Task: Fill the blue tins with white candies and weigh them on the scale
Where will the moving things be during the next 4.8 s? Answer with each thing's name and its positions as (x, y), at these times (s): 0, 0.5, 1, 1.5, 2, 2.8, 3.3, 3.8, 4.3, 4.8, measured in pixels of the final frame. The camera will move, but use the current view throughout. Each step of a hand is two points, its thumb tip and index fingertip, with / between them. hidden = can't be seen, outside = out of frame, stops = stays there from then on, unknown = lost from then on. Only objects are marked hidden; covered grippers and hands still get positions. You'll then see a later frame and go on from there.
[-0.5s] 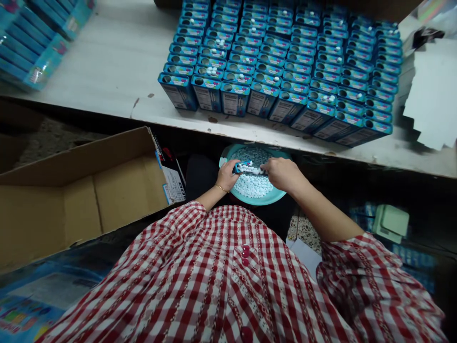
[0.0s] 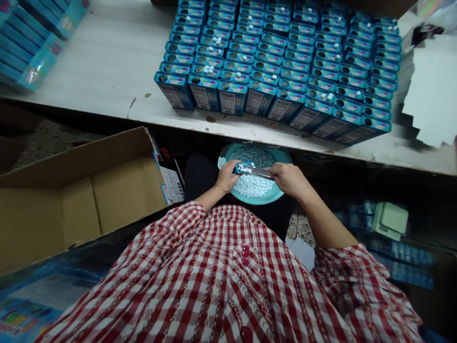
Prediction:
metal scoop: (260, 172) (266, 175) (261, 184) (258, 182) (256, 180) (254, 177) (254, 175) (255, 175) (256, 176) (269, 164)
blue candy tin: (243, 168) (243, 168) (202, 140) (170, 95) (168, 99) stops
blue candy tin: hidden hidden hidden hidden (162, 194) (169, 194) (150, 178) (217, 196) (227, 169) (237, 160)
left hand: (241, 173)/(242, 163) (235, 171)/(239, 161) (205, 144)/(196, 133) (169, 102)/(160, 85) (106, 194)/(66, 195) (174, 195)/(171, 186) (160, 183)/(146, 168) (219, 202)/(214, 191) (229, 173)/(223, 162) (239, 166)/(236, 155)
right hand: (273, 174)/(263, 171) (281, 180)/(272, 177) (271, 185)/(264, 182) unknown

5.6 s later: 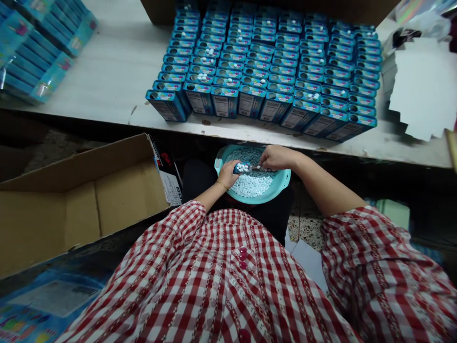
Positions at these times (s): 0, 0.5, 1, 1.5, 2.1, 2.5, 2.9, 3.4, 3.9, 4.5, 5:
metal scoop: (258, 169) (268, 166) (263, 169) (258, 171) (252, 168) (253, 172) (250, 181) (254, 169) (253, 167) (254, 171) (255, 173)
blue candy tin: (241, 169) (238, 165) (227, 163) (229, 161) (238, 166) (228, 165) (226, 162) (232, 164) (236, 166) (230, 164) (230, 162)
left hand: (240, 173)/(242, 163) (238, 170)/(237, 161) (230, 169)/(225, 160) (231, 167)/(227, 158) (238, 171)/(238, 161) (231, 170)/(227, 161) (230, 168)/(224, 159) (233, 169)/(232, 159) (236, 171)/(236, 161) (233, 169)/(229, 160) (232, 168)/(228, 159)
right hand: (263, 167)/(261, 170) (280, 171)/(274, 170) (254, 186)/(249, 184) (270, 179)/(262, 175) (264, 166)/(262, 171) (262, 177)/(259, 177) (257, 187)/(252, 185) (266, 172)/(260, 173) (266, 168)/(264, 173) (254, 185)/(250, 183) (268, 178)/(262, 177)

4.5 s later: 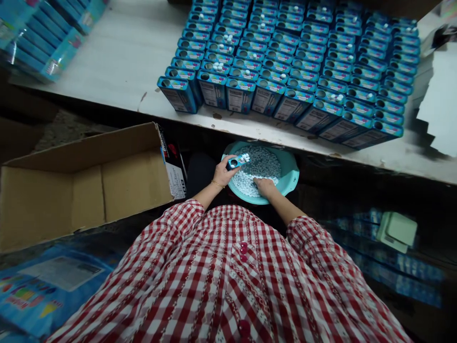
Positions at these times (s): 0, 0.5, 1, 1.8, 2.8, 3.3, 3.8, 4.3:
metal scoop: (263, 171) (262, 173) (261, 168) (272, 173) (258, 183) (260, 183) (256, 182) (267, 171)
blue candy tin: (238, 162) (238, 160) (245, 166) (238, 162) (211, 99) (205, 101) stops
blue candy tin: hidden hidden hidden hidden (162, 152) (162, 152) (168, 171) (147, 169)
left hand: (241, 168)/(237, 158) (240, 166)/(237, 156) (244, 170)/(246, 160) (239, 167)/(235, 156) (210, 108)/(203, 88) (148, 148)/(140, 138) (172, 158)/(171, 158) (146, 171)/(146, 156)
right hand: (259, 185)/(255, 182) (276, 180)/(270, 178) (272, 168)/(266, 171) (285, 180)/(280, 178) (269, 186)/(265, 187) (267, 186)/(265, 186) (264, 186)/(263, 187) (274, 179)/(272, 179)

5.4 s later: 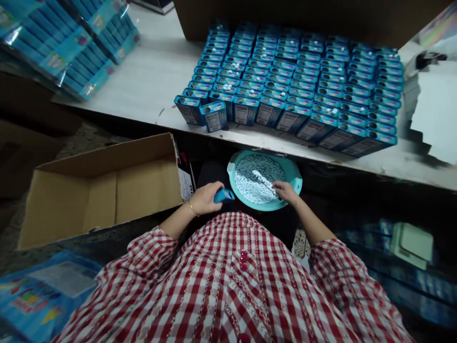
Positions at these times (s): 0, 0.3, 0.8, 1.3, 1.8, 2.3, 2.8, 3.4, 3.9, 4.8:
metal scoop: (264, 181) (259, 183) (276, 174) (268, 174) (273, 172) (260, 189) (268, 175) (274, 171) (270, 172) (261, 172)
blue candy tin: (224, 196) (222, 218) (244, 170) (256, 173) (240, 166) (240, 167) (247, 169) (248, 167) (245, 165) (249, 170)
left hand: (223, 202)/(222, 190) (231, 212)/(230, 211) (241, 178)/(239, 165) (253, 179)/(255, 169) (242, 173)/(236, 163) (240, 172)/(234, 162) (247, 174)/(247, 164) (245, 174)/(245, 165) (243, 171)/(240, 161) (246, 175)/(249, 166)
right hand: (274, 190)/(270, 189) (268, 190)/(264, 190) (286, 183)/(281, 182) (281, 172)/(277, 174) (283, 177)/(279, 175) (264, 192)/(258, 190) (281, 179)/(274, 179) (289, 175)/(282, 175) unknown

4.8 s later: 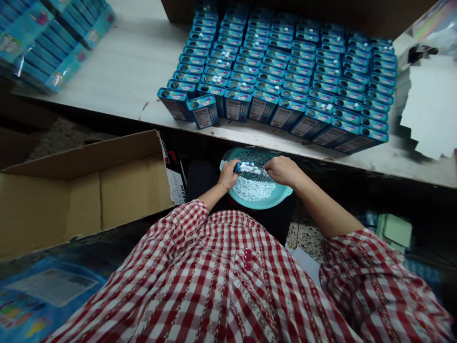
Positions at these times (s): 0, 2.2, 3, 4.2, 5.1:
metal scoop: (254, 171) (256, 175) (248, 186) (265, 180) (265, 180)
left hand: (239, 173)/(242, 164) (240, 175)/(242, 166) (235, 175)/(234, 165) (239, 174)/(232, 164) (221, 173)/(216, 156)
right hand: (270, 171)/(262, 171) (268, 175)/(264, 178) (259, 189)/(255, 189) (269, 173)/(266, 167) (218, 171)/(209, 155)

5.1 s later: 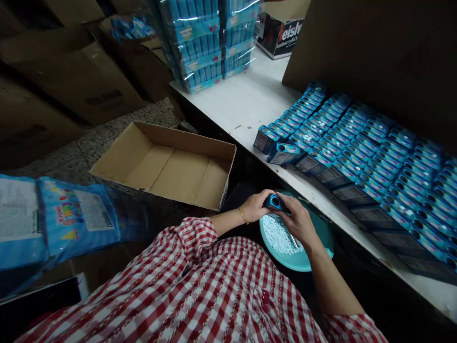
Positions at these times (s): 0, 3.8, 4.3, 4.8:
blue candy tin: (276, 202) (284, 154) stops
left hand: (275, 211)/(278, 194) (212, 194)/(212, 184) unknown
right hand: (275, 209)/(274, 191) (303, 267)/(300, 254) unknown

